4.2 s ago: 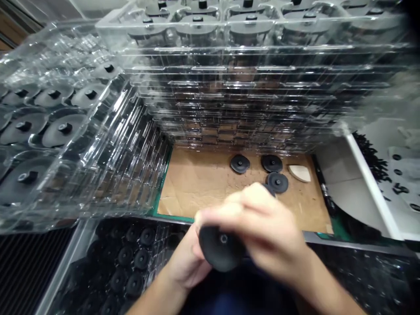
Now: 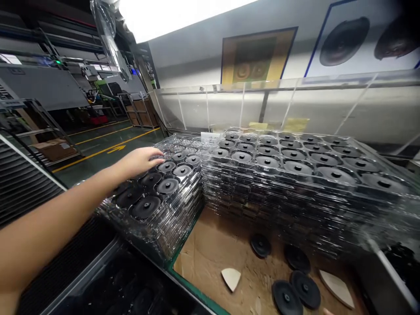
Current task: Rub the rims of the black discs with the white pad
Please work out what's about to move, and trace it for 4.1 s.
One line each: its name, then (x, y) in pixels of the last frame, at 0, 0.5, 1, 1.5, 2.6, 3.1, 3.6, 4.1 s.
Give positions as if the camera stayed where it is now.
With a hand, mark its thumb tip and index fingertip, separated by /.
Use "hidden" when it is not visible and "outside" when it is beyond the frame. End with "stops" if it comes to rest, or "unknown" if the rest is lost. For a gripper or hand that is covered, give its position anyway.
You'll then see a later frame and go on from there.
black disc with center stud: hidden hidden outside outside (226, 252) (236, 263) (241, 269) hidden
white wedge-shaped pad: (230, 278) (230, 278) (230, 278) (230, 278) (226, 263) (233, 247) hidden hidden

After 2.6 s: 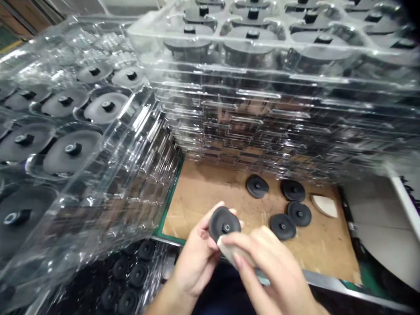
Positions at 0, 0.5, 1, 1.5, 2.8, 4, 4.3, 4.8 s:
black disc with center stud: (224, 227) (244, 245) (258, 262) hidden (234, 222) (240, 228) (231, 223) (240, 227)
white wedge-shaped pad: (229, 250) (238, 225) hidden hidden (247, 215) (262, 237) (263, 220) (238, 242)
left hand: (235, 237)/(229, 206) (251, 250)/(245, 212) (265, 262)/(268, 237) unknown
right hand: (232, 244)/(218, 231) (253, 246)/(239, 230) (265, 245)/(235, 245) (259, 243)/(233, 232) (257, 224)/(246, 211) (266, 251)/(250, 242) (259, 224)/(251, 221) (260, 252)/(245, 245)

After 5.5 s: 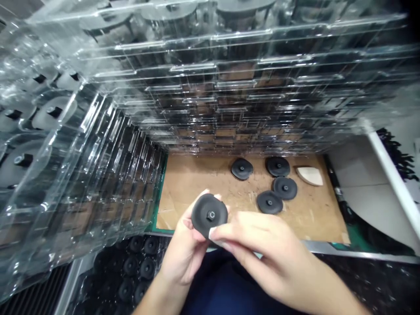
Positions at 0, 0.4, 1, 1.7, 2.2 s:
black disc with center stud: (210, 216) (213, 219) (214, 218) (224, 231) (220, 237)
white wedge-shaped pad: (219, 241) (250, 238) (216, 223) (232, 217) (229, 199)
left hand: (213, 227)/(210, 193) (207, 228)/(214, 196) (224, 223)/(220, 197) (231, 246)/(227, 201) (211, 255)/(227, 213)
right hand: (223, 241)/(206, 241) (245, 232)/(236, 234) (220, 223)/(202, 216) (247, 235)/(224, 232) (235, 203)/(218, 201)

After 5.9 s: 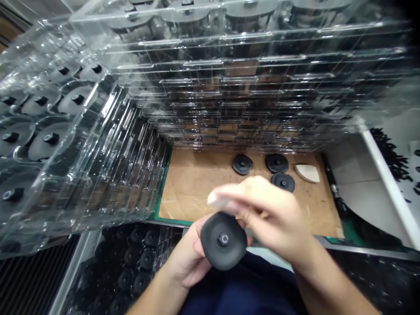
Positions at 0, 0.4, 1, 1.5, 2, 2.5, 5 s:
black disc with center stud: (224, 241) (219, 239) (217, 227) (220, 213) (220, 225) (200, 238) hidden
white wedge-shaped pad: (224, 204) (259, 208) (236, 235) (214, 227) (236, 233) (214, 203) hidden
left hand: (217, 245)/(233, 216) (211, 249)/(231, 213) (211, 239)/(225, 205) (213, 242)/(212, 197) (215, 237)/(218, 202) (180, 243)/(202, 212) unknown
right hand: (234, 206)/(213, 207) (263, 211)/(254, 202) (249, 239)/(228, 239) (229, 237)/(213, 217) (247, 234)/(232, 228) (221, 199)/(213, 194) (391, 180)/(373, 170)

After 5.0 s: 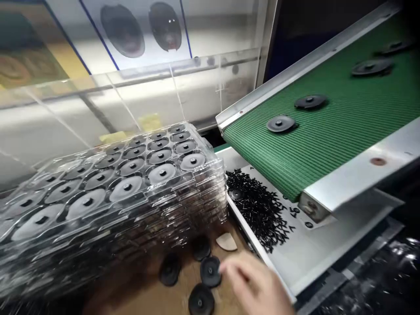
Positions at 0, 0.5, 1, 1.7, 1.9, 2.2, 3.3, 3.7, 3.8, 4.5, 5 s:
right hand: (222, 268)/(219, 257) (227, 198)/(230, 191) outside/(253, 277) outside outside outside outside outside outside outside outside

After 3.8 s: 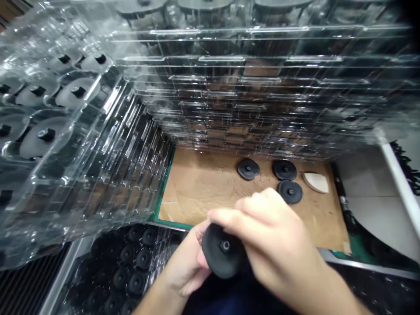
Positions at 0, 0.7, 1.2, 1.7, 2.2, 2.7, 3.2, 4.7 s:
black disc with center stud: (224, 249) (209, 234) (205, 208) (214, 212) (214, 219) (222, 221) (215, 216) (216, 214)
white wedge-shaped pad: (225, 226) (227, 208) (223, 201) (219, 200) (218, 246) (247, 224) (234, 227) (261, 218)
left hand: (209, 254)/(224, 212) (193, 246)/(208, 205) (189, 209)/(201, 191) (208, 216)/(210, 192) (224, 229)/(211, 195) (225, 232)/(212, 194) (218, 225)/(208, 192) (216, 228)/(215, 193)
right hand: (224, 230)/(201, 230) (231, 203)/(222, 197) (229, 207)/(221, 200) (228, 207)/(217, 195) (217, 230)/(201, 224) (253, 234)/(238, 223) (239, 234)/(223, 232) (250, 222)/(237, 216)

